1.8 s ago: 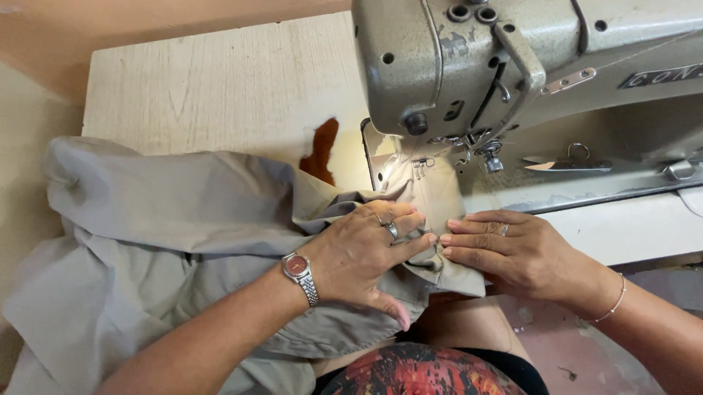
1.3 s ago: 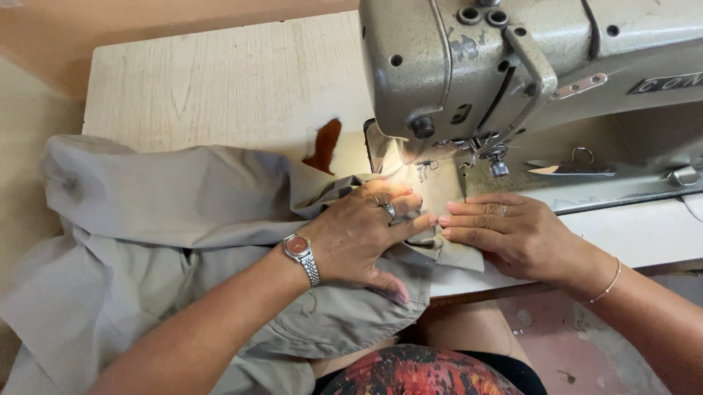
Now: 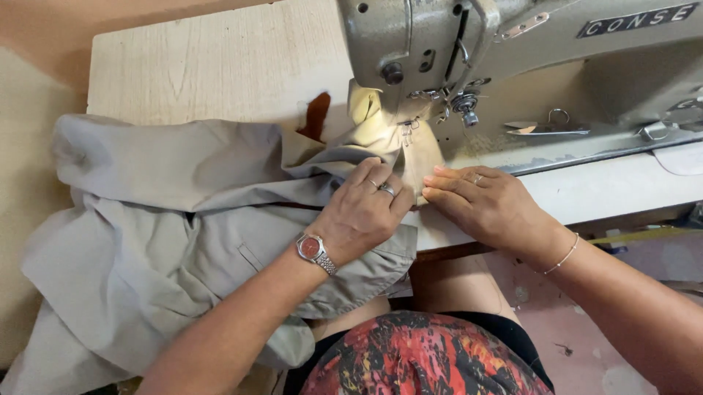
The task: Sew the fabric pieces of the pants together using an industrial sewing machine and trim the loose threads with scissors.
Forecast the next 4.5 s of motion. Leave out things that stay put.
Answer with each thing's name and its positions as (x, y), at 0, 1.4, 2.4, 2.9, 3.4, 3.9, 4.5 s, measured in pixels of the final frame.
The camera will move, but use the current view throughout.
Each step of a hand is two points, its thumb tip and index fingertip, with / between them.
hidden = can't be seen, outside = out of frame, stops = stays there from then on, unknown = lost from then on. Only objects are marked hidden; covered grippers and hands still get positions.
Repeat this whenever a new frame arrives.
left hand: (406, 190)/(398, 195) (422, 168)/(418, 169) (427, 168)/(420, 166) (436, 189)/(417, 183) (420, 204)/(407, 207) (420, 201)/(409, 207) (409, 209)/(418, 201)
right hand: (429, 198)/(425, 194) (445, 177)/(449, 167) (429, 183)/(436, 183) (435, 186)/(435, 181) (436, 217)/(426, 203) (444, 216)/(431, 201) (430, 189)/(415, 182)

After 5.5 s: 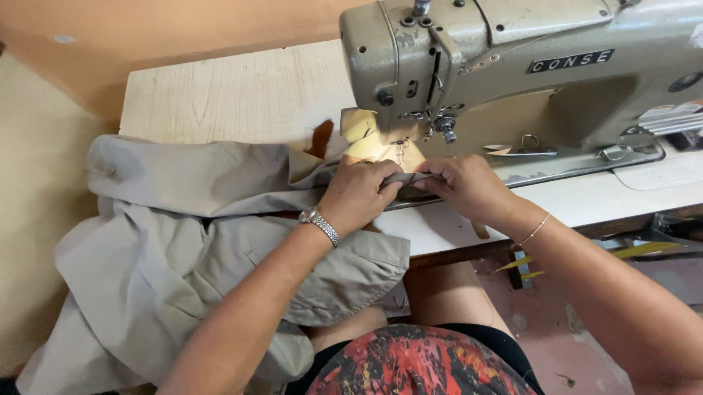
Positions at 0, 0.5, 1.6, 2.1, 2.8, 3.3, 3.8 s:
gray-khaki pants: (231, 230) (229, 230) (228, 234) (225, 230) (217, 225) (216, 230) (214, 231)
left hand: (399, 183)/(400, 172) (406, 179)/(410, 173) (401, 265)/(413, 217) (398, 263)/(416, 209) (389, 238)/(400, 189) (402, 242)/(399, 199) (403, 241)/(400, 196)
right hand: (419, 183)/(418, 175) (422, 187)/(424, 173) (418, 229)/(416, 219) (416, 218)/(416, 211) (415, 199)/(421, 192) (424, 199)/(419, 198) (426, 198)/(423, 194)

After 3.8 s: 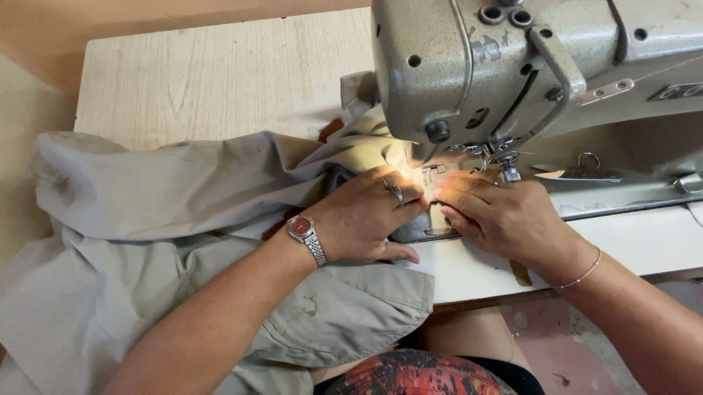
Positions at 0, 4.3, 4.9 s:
left hand: (424, 261)/(422, 206) (421, 196)/(409, 166) (417, 207)/(404, 169)

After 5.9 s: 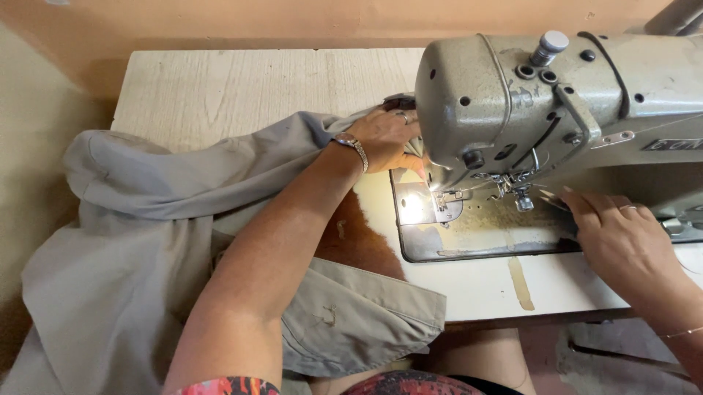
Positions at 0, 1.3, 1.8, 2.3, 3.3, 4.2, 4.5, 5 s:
gray-khaki pants: (192, 236) (192, 239) (203, 234) (211, 266) (230, 249) stops
metal thread-snip scissors: (564, 205) (428, 134) (478, 156) (557, 191) (557, 191) (557, 191) (557, 191) (523, 161)
left hand: (425, 161)/(430, 129) (433, 112)/(407, 70) (404, 82)/(403, 77) (359, 229)/(378, 225) (410, 291)/(400, 296) (449, 250)/(460, 249) (433, 259)/(468, 231) (432, 257)/(455, 204)
right hand: (590, 226)/(570, 190) (491, 134)/(488, 136) (594, 213)/(594, 211) (508, 237)/(456, 253) (449, 243)/(443, 231) (487, 208)/(486, 205) (510, 195)/(503, 182) (546, 161)/(541, 159)

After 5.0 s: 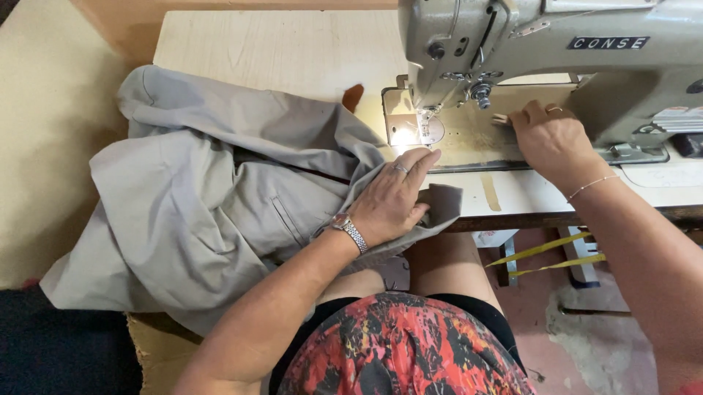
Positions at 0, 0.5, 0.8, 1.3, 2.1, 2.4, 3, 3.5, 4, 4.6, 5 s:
gray-khaki pants: (242, 189) (243, 190) (243, 190) (244, 190) (253, 194) (235, 185) (240, 196) (227, 192) (215, 189) stops
metal thread-snip scissors: (506, 120) (451, 173) (450, 170) (453, 169) (538, 143) stops
left hand: (422, 206)/(441, 151) (424, 208)/(440, 149) (425, 207)/(438, 148) (427, 205)/(438, 144) (439, 179)/(393, 165) (417, 147)/(400, 135) (425, 177)/(423, 175) (408, 183)/(430, 170) (403, 173)/(423, 159) (401, 165)/(422, 154) (406, 182)/(422, 173)
right hand: (531, 123)/(526, 123) (457, 176)/(453, 159) (463, 166)/(463, 156) (466, 165)/(470, 155) (451, 169)/(442, 165) (429, 178)/(433, 160) (431, 188)/(436, 172) (437, 186)/(441, 184) (435, 183)/(430, 174) (435, 181)/(429, 166) (491, 180)/(492, 168)

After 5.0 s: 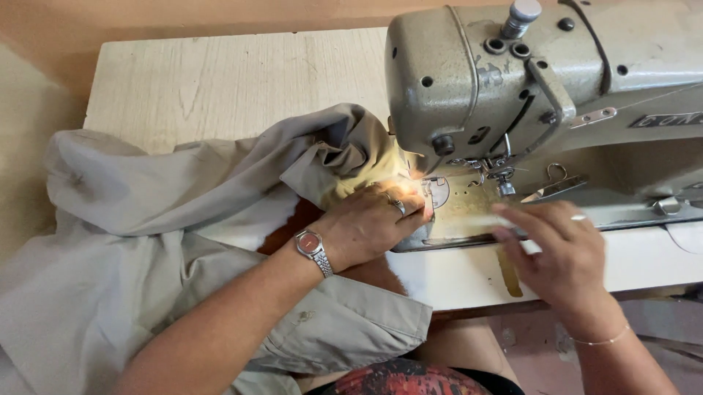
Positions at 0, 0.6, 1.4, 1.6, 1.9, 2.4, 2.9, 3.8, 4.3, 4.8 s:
gray-khaki pants: (181, 241) (184, 239) (183, 238) (183, 236) (188, 236) (189, 236) (187, 236) (220, 256) (224, 250) (223, 248)
left hand: (405, 221)/(423, 210) (399, 211)/(424, 209) (402, 210)/(423, 208) (409, 214)/(425, 207) (414, 218)/(419, 220) (427, 232)/(429, 207) (427, 224)/(426, 187) outside/(472, 392) (424, 351)/(429, 274) (416, 312)/(438, 239)
right hand: (505, 221)/(505, 209) (680, 196)/(674, 260) unknown

